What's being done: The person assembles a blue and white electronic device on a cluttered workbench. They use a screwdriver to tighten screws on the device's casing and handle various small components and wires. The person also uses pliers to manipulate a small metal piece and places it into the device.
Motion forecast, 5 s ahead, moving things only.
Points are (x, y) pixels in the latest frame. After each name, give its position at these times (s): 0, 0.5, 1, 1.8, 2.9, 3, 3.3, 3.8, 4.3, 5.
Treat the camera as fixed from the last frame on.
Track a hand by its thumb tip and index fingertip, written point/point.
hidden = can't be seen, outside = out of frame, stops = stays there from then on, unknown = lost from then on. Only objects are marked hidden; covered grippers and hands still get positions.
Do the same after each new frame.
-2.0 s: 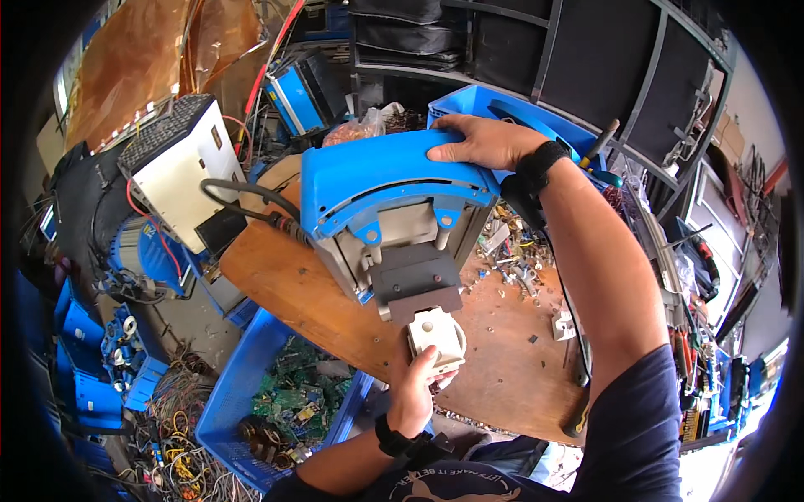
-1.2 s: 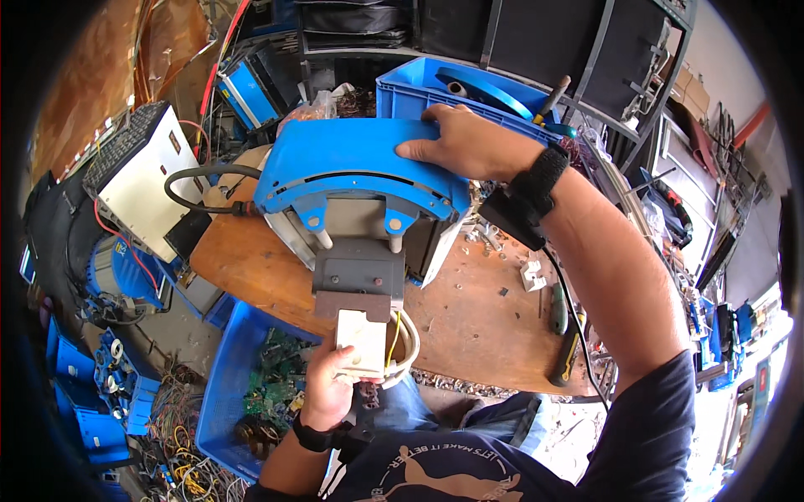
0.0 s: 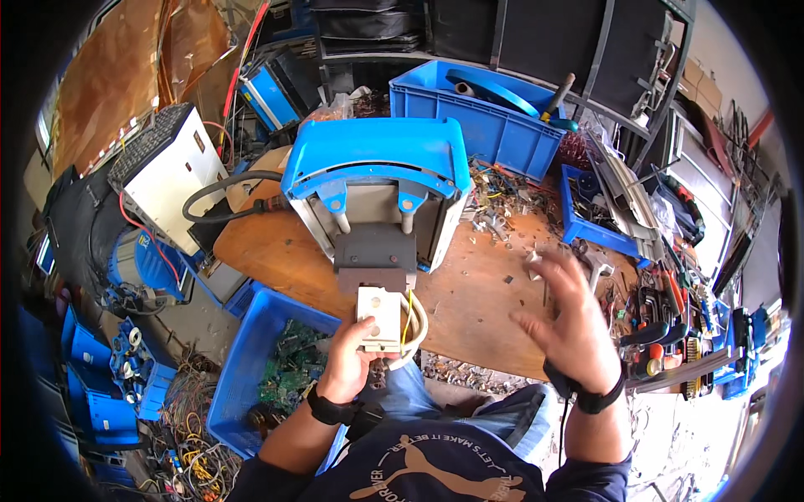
blue and white electronic device: (374, 198) (400, 191) (398, 200) (316, 211) stops
green-handled screwdriver: (564, 294) (564, 294) (564, 294) (572, 276) (384, 195) (384, 197) (381, 203) (375, 198) (370, 196) (360, 210)
dark rectangular metal plate: (373, 279) (390, 269) (386, 282) stops
left hand: (370, 322)/(383, 305) (378, 311)/(392, 306) (374, 319)/(387, 305) (325, 332)/(332, 322) (373, 249)/(369, 215) (376, 250)/(372, 218) (381, 249)/(374, 225) (379, 244)/(369, 221) (379, 244)/(362, 221) (319, 282)/(318, 276)
right hand: (519, 318)/(532, 264) (526, 364)/(536, 334) (547, 331)/(559, 316) (571, 290)/(577, 293) (375, 203)/(408, 177) (372, 205)/(406, 179) (371, 212)/(405, 187) (365, 203)/(398, 182) (361, 206)/(383, 181) (341, 193)/(392, 172)

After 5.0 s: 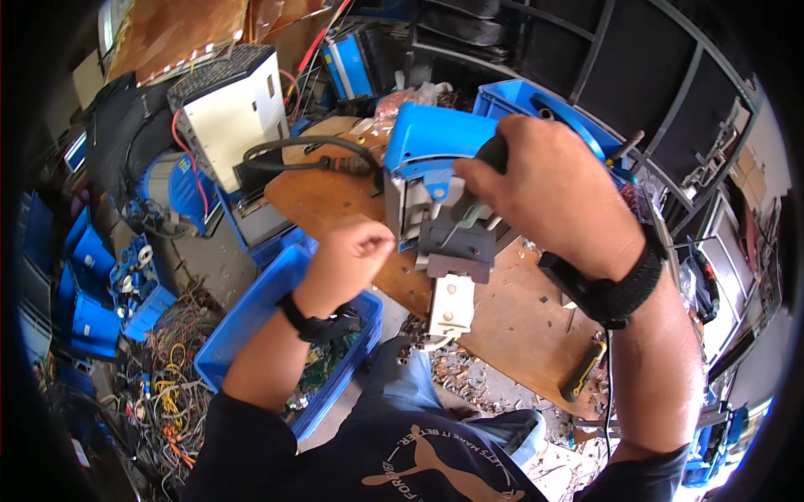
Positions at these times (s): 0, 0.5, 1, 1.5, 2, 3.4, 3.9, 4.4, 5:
green-handled screwdriver: (480, 188) (469, 191) (472, 185) (473, 209) (487, 206) (484, 179) (482, 176) (475, 177) (459, 200)
small metal piece: hidden hidden hidden (398, 265) (384, 74) hidden hidden hidden hidden
left hand: (390, 247)/(390, 240) (410, 272)/(408, 269) (412, 267)/(413, 266) (395, 267)/(396, 263) (375, 101)/(378, 86) (471, 226)/(476, 206) (469, 224)/(477, 207) (469, 224)/(480, 199) (464, 220)/(469, 196)
right hand: (471, 167)/(513, 166) (467, 169)/(505, 172) (469, 170)/(505, 168) (484, 190)/(522, 178) (495, 193)/(529, 185) (470, 170)/(506, 162) (467, 168)/(504, 160) (459, 166)/(502, 165) (445, 154)/(488, 158)

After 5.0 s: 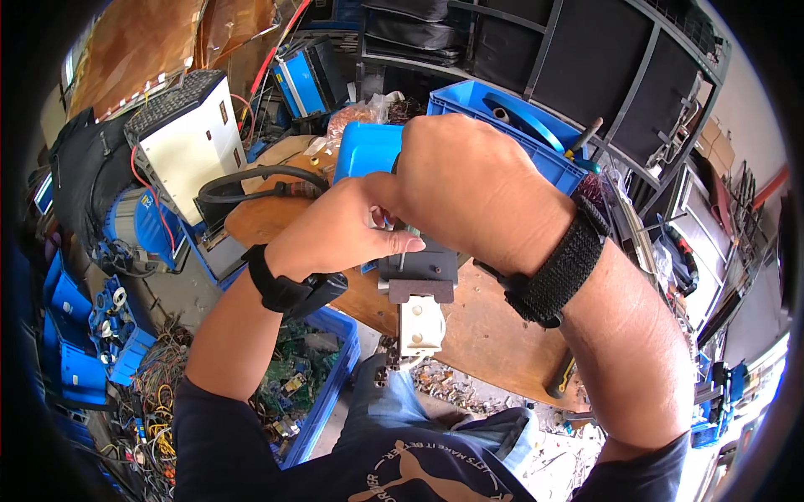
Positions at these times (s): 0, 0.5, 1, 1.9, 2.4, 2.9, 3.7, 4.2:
green-handled screwdriver: (407, 226) (418, 215) (414, 215) (424, 210) (423, 197) (422, 185) (420, 203) (424, 202)
left hand: (416, 242)/(419, 216) (414, 256)/(413, 222) (390, 187)/(396, 147) (391, 167)/(393, 140) (380, 163)/(382, 146) (391, 160)/(390, 143) (387, 159)/(388, 136) (393, 161)/(396, 144)
right hand: (386, 178)/(434, 174) (417, 211)/(429, 186) (419, 219)/(410, 190) (425, 184)/(436, 144) (416, 154)/(427, 136) (440, 178)/(421, 149) (435, 174)/(433, 139) (437, 170)/(436, 136)

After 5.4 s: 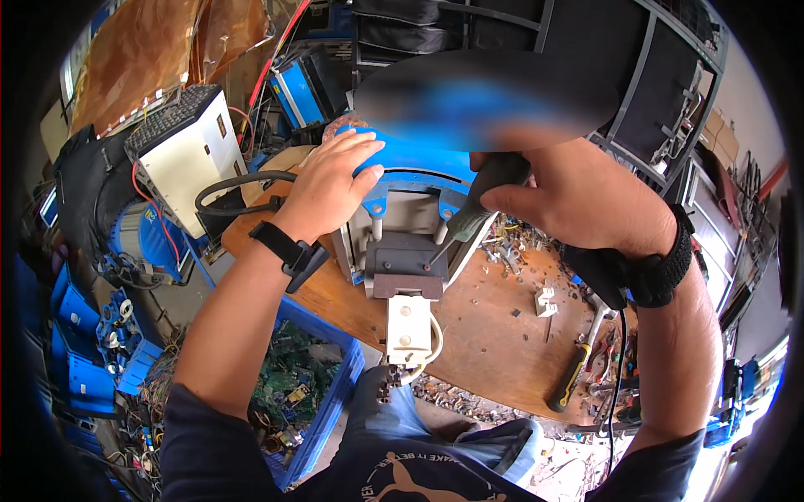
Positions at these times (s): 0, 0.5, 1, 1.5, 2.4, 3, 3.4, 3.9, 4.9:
green-handled screwdriver: (477, 207) (474, 207) (478, 206) (460, 227) (454, 215) (451, 209) (456, 208) (440, 202) (447, 209)
right hand: (496, 200)/(486, 163) (493, 201)/(483, 170) (497, 203)/(484, 167) (482, 238)/(458, 205) (444, 179)/(483, 165) (447, 183)/(471, 164) (474, 188)/(459, 153) (432, 201)/(417, 157) (451, 201)/(441, 152)

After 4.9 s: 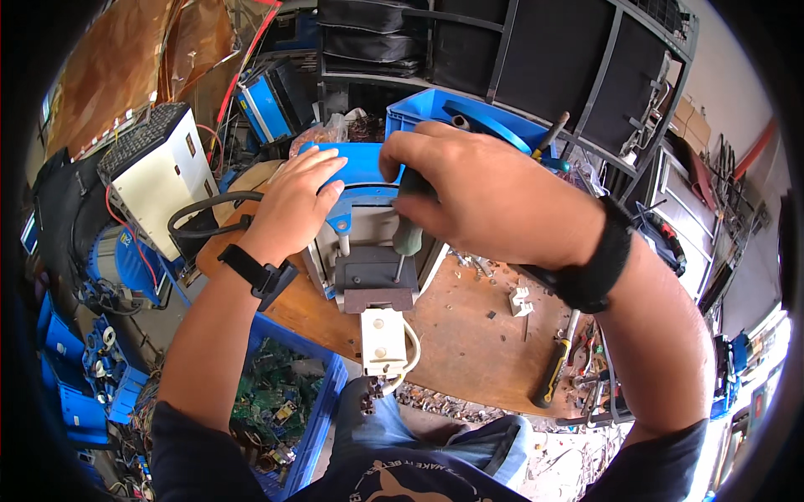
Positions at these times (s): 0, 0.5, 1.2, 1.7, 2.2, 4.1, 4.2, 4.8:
green-handled screwdriver: (410, 221) (430, 229) (405, 238) (385, 245) (406, 266) (403, 244) stops
left hand: (336, 184)/(339, 159) (337, 183)/(336, 157) (333, 206)/(329, 174) (346, 316)/(328, 304) (336, 299)/(363, 330) (345, 298)/(366, 319) stops
right hand: (413, 213)/(401, 165) (424, 203)/(448, 177) (384, 258)/(408, 211) (371, 251)/(387, 208) (407, 241)/(406, 196) (391, 235)/(407, 185) (393, 235)/(410, 185) (390, 241)/(404, 202)

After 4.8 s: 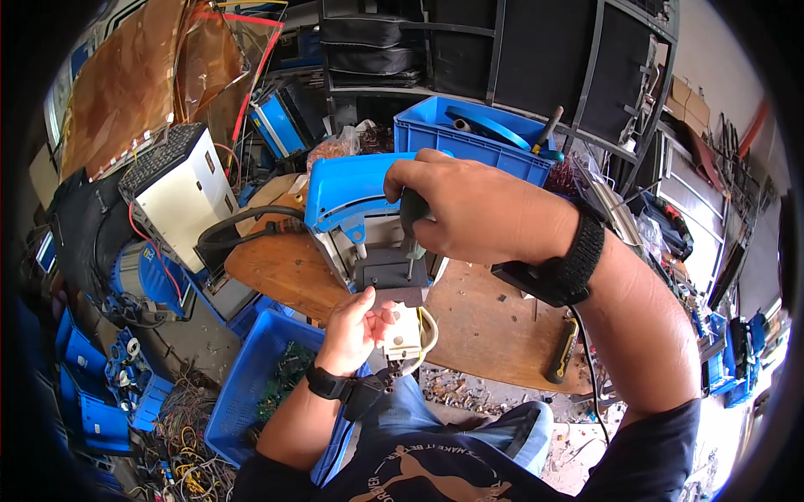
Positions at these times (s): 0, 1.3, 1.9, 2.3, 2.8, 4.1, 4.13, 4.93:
green-handled screwdriver: (413, 223) (399, 226) (398, 225) (362, 275) (366, 253) (369, 245) (369, 245) (534, 160)
dark rectangular metal plate: (394, 296) (399, 298) (398, 298) (399, 298) (400, 299) (398, 297) (398, 297) (464, 220)
left hand: (368, 286)/(387, 304) (373, 287)/(391, 307) (373, 288)/(391, 305) (371, 286)/(393, 305) (373, 287)/(393, 304) (367, 285)/(388, 304) (366, 284)/(388, 304) (424, 203)/(440, 235)
right hand: (401, 218)/(411, 189) (398, 223)/(406, 197) (397, 225)/(404, 194) (390, 284)/(375, 256) (372, 266)/(377, 227) (372, 226)/(374, 209) (372, 221)/(374, 205) (548, 144)/(558, 113)

